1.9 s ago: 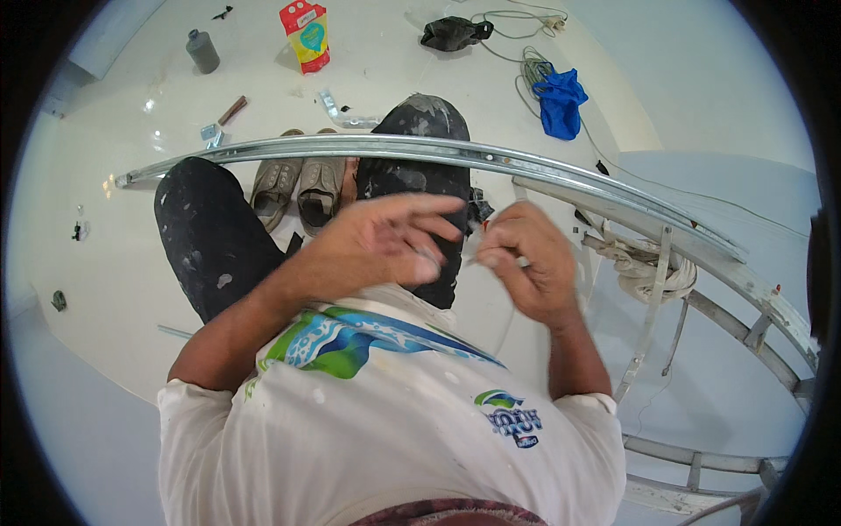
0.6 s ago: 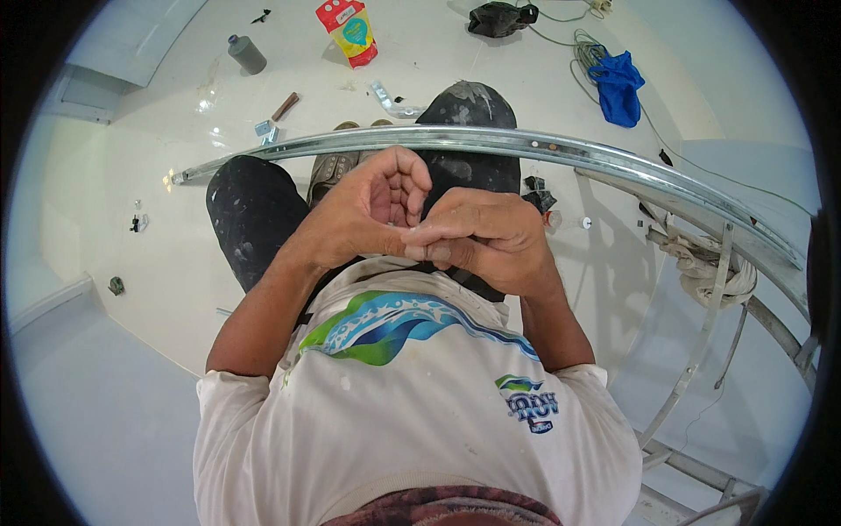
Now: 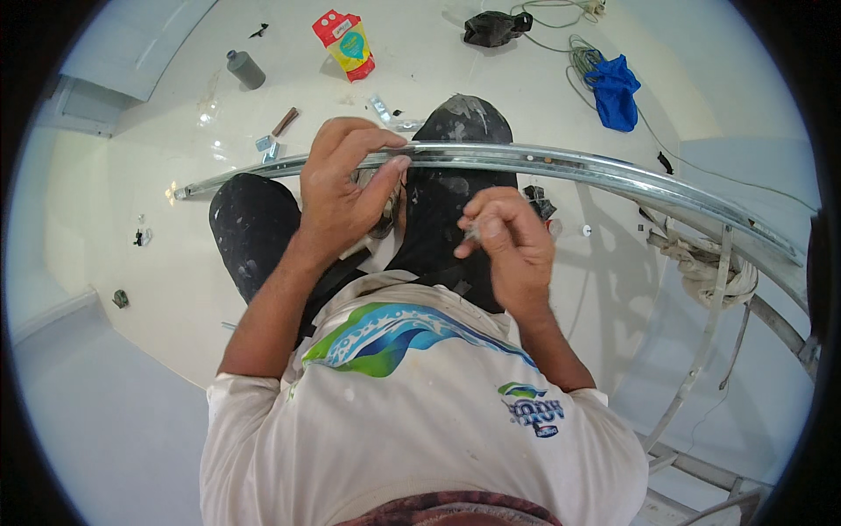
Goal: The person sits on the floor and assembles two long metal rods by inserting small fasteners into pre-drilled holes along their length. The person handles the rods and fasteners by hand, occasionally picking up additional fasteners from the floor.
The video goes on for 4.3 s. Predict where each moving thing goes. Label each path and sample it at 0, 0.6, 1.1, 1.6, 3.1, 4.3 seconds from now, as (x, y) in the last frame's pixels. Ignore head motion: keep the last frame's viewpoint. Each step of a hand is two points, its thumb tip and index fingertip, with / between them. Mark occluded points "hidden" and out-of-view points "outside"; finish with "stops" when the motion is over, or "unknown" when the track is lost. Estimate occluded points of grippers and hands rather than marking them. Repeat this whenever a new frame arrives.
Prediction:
long nested silver metal rods: (444, 155) (453, 154) (447, 153) (444, 153) (412, 153) (415, 148)
small metal fastener: (469, 234) (514, 232) (527, 232) hidden hidden hidden
left hand: (399, 166)/(396, 144) (411, 154)/(412, 148) (408, 134)/(404, 130) (407, 128)/(414, 129) (384, 184)/(408, 167) (357, 162)/(369, 156)
right hand: (483, 214)/(477, 212) (544, 207)/(541, 204) (533, 225)/(533, 221) (542, 228)/(543, 225) (536, 206)/(541, 216) (589, 143)/(594, 147)

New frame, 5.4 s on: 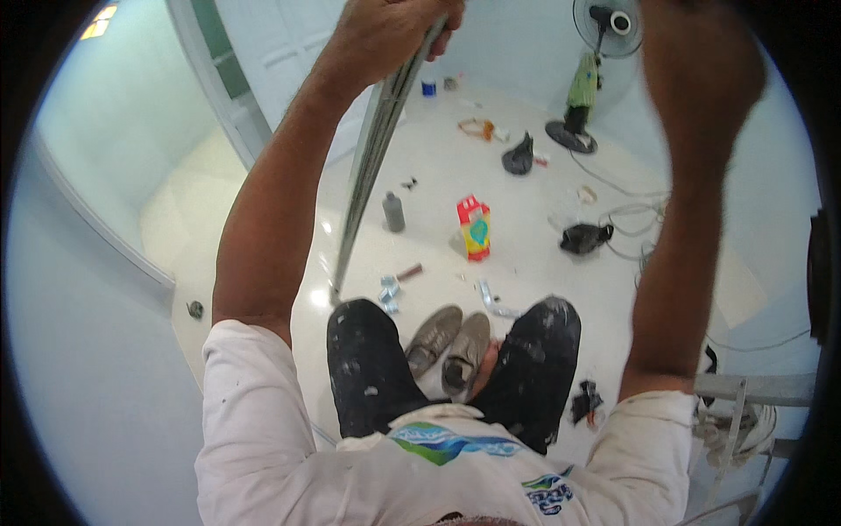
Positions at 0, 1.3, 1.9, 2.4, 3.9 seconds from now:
long nested silver metal rods: (405, 72) (350, 9) (371, 15) (383, 27) (348, 45)
right hand: outside (369, 62)/(372, 51) (400, 46)/(400, 50) (400, 34)/(399, 23) (369, 57)/(365, 50)

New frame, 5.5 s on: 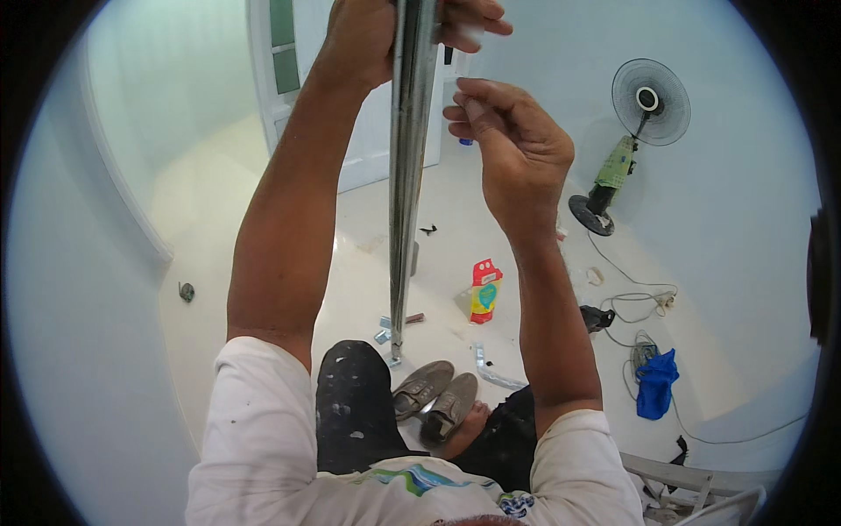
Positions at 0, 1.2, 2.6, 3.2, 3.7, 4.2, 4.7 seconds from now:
long nested silver metal rods: (413, 92) (446, 111) (391, 102) (423, 108) (445, 123) (420, 122) (389, 225)
small metal fastener: hidden hidden (440, 123) hidden hidden (427, 209) (591, 311)
left hand: outside outside outside outside outside outside (424, 98)/(410, 112)
right hand: (466, 106)/(460, 88) (463, 113)/(472, 117) (449, 128)/(437, 109) (440, 144)/(443, 120) (454, 132)/(459, 126) (428, 212)/(427, 205) (601, 315)/(597, 312)

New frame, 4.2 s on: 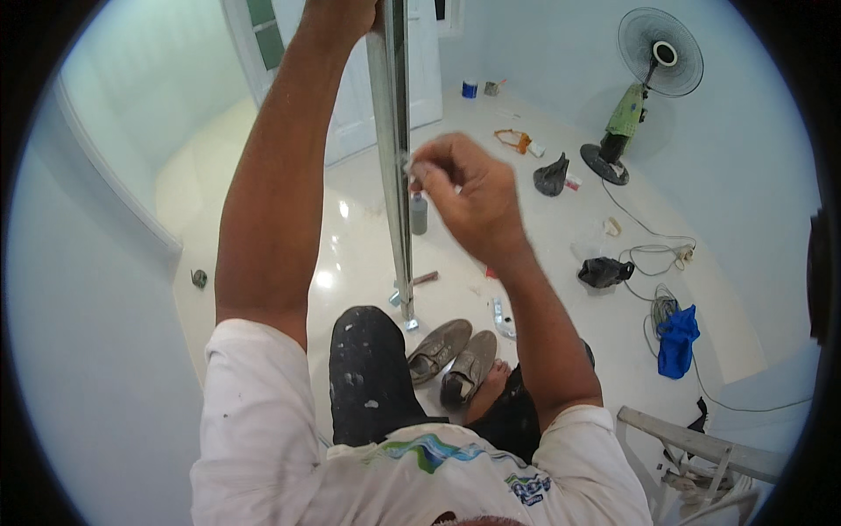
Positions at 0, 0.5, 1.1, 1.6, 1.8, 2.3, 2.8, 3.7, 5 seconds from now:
long nested silver metal rods: (389, 72) (374, 188) (389, 217) (367, 197) (361, 200) (369, 204) (373, 212) (365, 209) (382, 215)
small metal fastener: (409, 166) (603, 264) (605, 353) hidden hidden hidden hidden hidden hidden
left hand: outside (391, 46)/(380, 65) (387, 138)/(389, 154) (351, 129)/(361, 135) (337, 130)/(354, 134) (330, 132)/(358, 139) (322, 145)/(374, 149) (326, 134)/(365, 147) (349, 150)/(391, 159)
right hand: (410, 169)/(408, 162) (614, 268)/(610, 265) (596, 347)/(596, 342) (578, 361)/(576, 351) (566, 363)/(567, 350) (554, 356)/(551, 353) (543, 375)/(540, 374) (576, 349)/(578, 354) (397, 305)/(398, 309)

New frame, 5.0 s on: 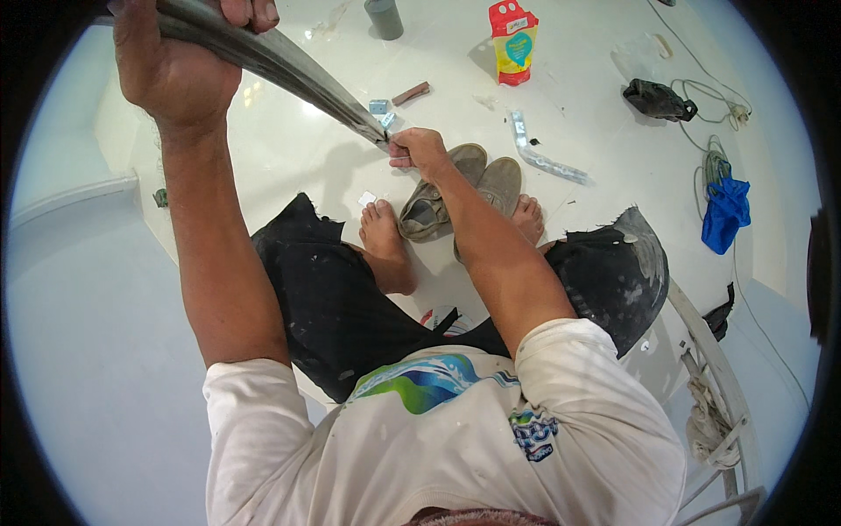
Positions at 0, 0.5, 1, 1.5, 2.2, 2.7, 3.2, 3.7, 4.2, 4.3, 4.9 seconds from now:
long nested silver metal rods: (250, 47) (263, 41) (261, 46) (252, 42) (269, 29) hidden hidden hidden hidden hidden hidden
right hand: (389, 139)/(392, 144) (399, 134)/(407, 139) (393, 120)/(396, 123) (357, 101)/(363, 92) (350, 83)/(352, 80) unknown

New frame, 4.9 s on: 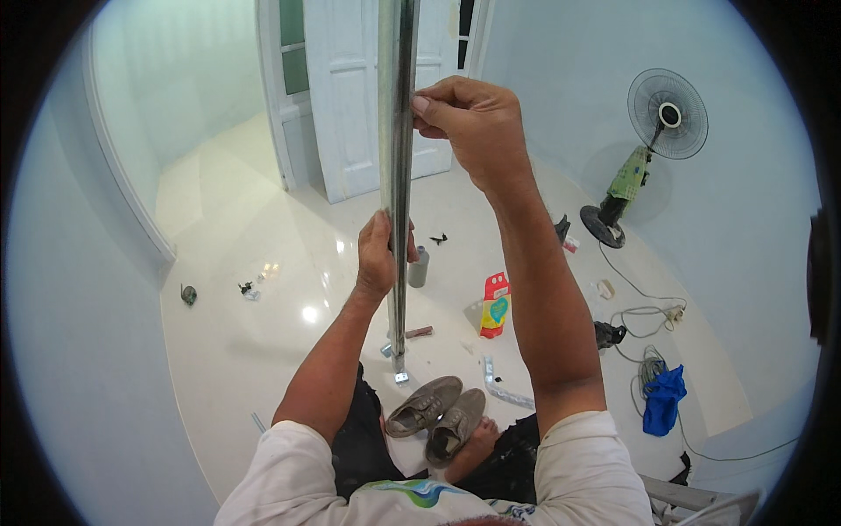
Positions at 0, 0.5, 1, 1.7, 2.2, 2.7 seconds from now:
long nested silver metal rods: (396, 145) (387, 137) (378, 145) (385, 179) (386, 185) (389, 189)
small metal fastener: (413, 103) (408, 79) (412, 139) (422, 210) (417, 220) (423, 212)
left hand: (373, 209)/(408, 227) (367, 207)/(408, 241) (372, 212)/(408, 229) (409, 208)/(412, 204) (407, 212)/(408, 211) (414, 212)/(413, 211)
right hand: (419, 99)/(413, 102) (418, 87)/(414, 83) (422, 139)/(410, 141) (432, 207)/(421, 210) (430, 216)/(420, 217) (435, 213)/(429, 207)

